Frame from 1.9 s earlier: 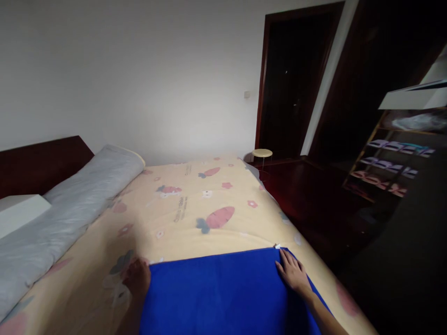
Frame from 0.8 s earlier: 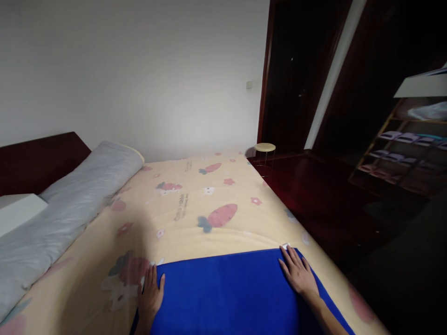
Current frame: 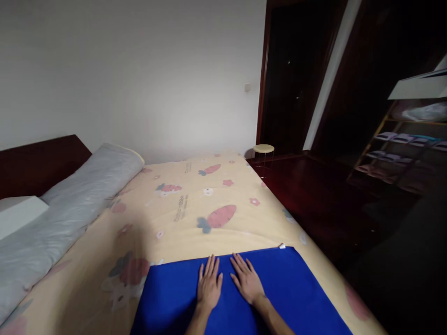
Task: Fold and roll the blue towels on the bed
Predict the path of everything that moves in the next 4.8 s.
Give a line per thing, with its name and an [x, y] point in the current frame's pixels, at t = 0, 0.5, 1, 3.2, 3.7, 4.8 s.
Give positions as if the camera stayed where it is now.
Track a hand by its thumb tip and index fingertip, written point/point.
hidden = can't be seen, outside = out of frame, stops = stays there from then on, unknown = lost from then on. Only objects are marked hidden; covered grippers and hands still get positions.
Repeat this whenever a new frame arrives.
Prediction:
blue towel: [229, 294] [230, 294] [230, 294] [230, 299] [231, 305] [230, 313]
left hand: [217, 275]/[218, 259] [158, 280]/[153, 267] unknown
right hand: [232, 274]/[230, 259] [277, 265]/[276, 248] [278, 262]/[280, 247] [298, 295]/[298, 275] [232, 332]/[227, 306] [316, 327]/[319, 305]

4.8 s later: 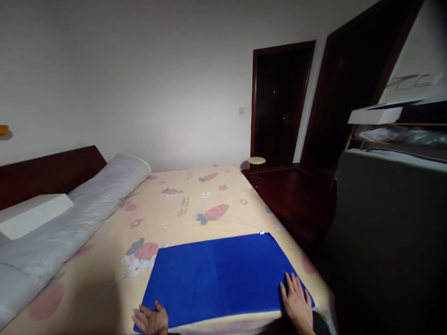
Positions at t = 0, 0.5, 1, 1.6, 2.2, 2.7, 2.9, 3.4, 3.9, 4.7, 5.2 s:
blue towel: [220, 277] [219, 274] [221, 274] [221, 271] [221, 269] stops
left hand: [152, 302]/[136, 305] [208, 273]/[203, 259] [160, 292]/[155, 279] [216, 275]/[216, 261] [191, 270]/[191, 257] [193, 258]/[192, 248] [175, 259]/[172, 250] [160, 263]/[156, 255] [210, 278]/[212, 262] [163, 286]/[167, 269] [217, 254]/[217, 244]
right hand: [281, 285]/[286, 274] [223, 278]/[220, 264] [275, 273]/[279, 262] [222, 274]/[220, 261] [240, 266]/[242, 253] [243, 249]/[243, 239] [257, 245]/[258, 235] [267, 246]/[271, 237] [218, 273]/[216, 259] [266, 280]/[264, 273] [215, 276]/[217, 267]

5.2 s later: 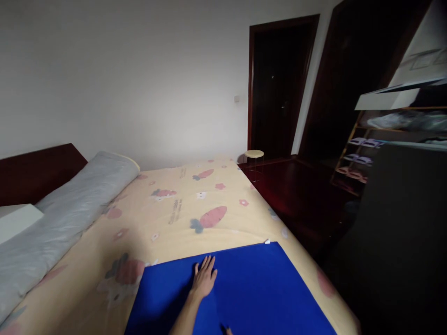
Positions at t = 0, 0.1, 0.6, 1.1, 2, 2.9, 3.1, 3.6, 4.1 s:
blue towel: [220, 291] [220, 291] [220, 287] [220, 286] outside outside outside outside outside
left hand: [214, 271]/[214, 257] [214, 264]/[215, 256] [211, 254]/[213, 253] [207, 243]/[207, 245] [136, 302]/[137, 285] [133, 314]/[137, 291] [133, 310]/[135, 293] [135, 311]/[136, 299] [150, 330]/[149, 322]
right hand: [212, 311]/[214, 296] [208, 294]/[210, 282] [188, 243]/[188, 236] [205, 268]/[210, 260] [283, 276]/[275, 256] [284, 279]/[278, 263] [284, 278]/[280, 267] [285, 275]/[281, 273] [298, 269]/[293, 269]

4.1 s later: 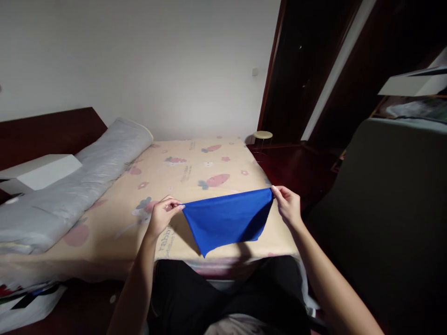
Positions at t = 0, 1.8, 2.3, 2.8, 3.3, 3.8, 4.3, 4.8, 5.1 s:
blue towel: [229, 220] [210, 187] [217, 219] [217, 221] stops
left hand: [185, 206]/[182, 206] [182, 198]/[180, 199] unknown
right hand: [272, 187]/[270, 193] [247, 189]/[246, 194] [246, 240]/[251, 246] [238, 229]/[235, 230] [220, 241]/[218, 229] [236, 241]/[239, 230] [226, 233]/[225, 222] [217, 239]/[215, 227] [217, 239]/[215, 227]

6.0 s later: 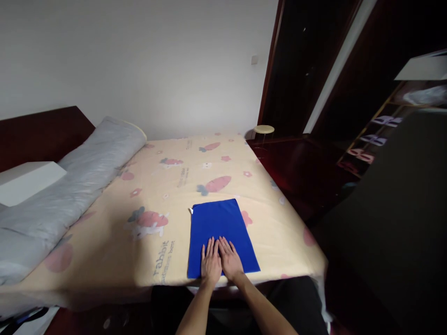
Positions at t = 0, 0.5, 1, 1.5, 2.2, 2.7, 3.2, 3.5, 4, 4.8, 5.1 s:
left hand: [215, 257]/[218, 241] [215, 256]/[217, 241] [210, 253]/[210, 239] [210, 244]/[211, 230] [210, 235]/[211, 222] [201, 226]/[200, 215] [199, 216]/[198, 207] [195, 215]/[194, 207] [211, 215]/[210, 205] [207, 214]/[206, 204] [200, 213]/[196, 205]
right hand: [221, 256]/[217, 241] [221, 256]/[217, 241] [230, 249]/[231, 235] [223, 247]/[218, 234] [224, 236]/[222, 224] [230, 222]/[233, 212] [223, 214]/[224, 206] [229, 211]/[231, 203] [219, 214]/[219, 205] [220, 213]/[221, 205] [230, 210]/[232, 201]

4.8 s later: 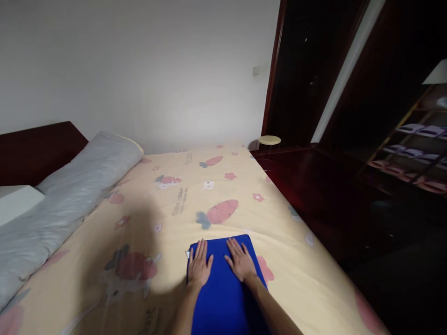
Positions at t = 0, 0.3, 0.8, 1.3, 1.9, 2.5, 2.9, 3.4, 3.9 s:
left hand: [209, 255]/[207, 241] [199, 254]/[195, 241] [192, 247]/[194, 248] [190, 247]/[194, 245] [211, 255]/[216, 240] [202, 251]/[200, 236] [211, 256]/[209, 242] [208, 258]/[207, 243] [211, 299]/[210, 278]
right hand: [226, 256]/[226, 241] [239, 250]/[241, 235] [240, 251]/[243, 237] [241, 251]/[243, 237] [221, 256]/[218, 242] [238, 246]/[242, 234] [229, 254]/[231, 239] [230, 252]/[233, 238] [238, 295]/[237, 273]

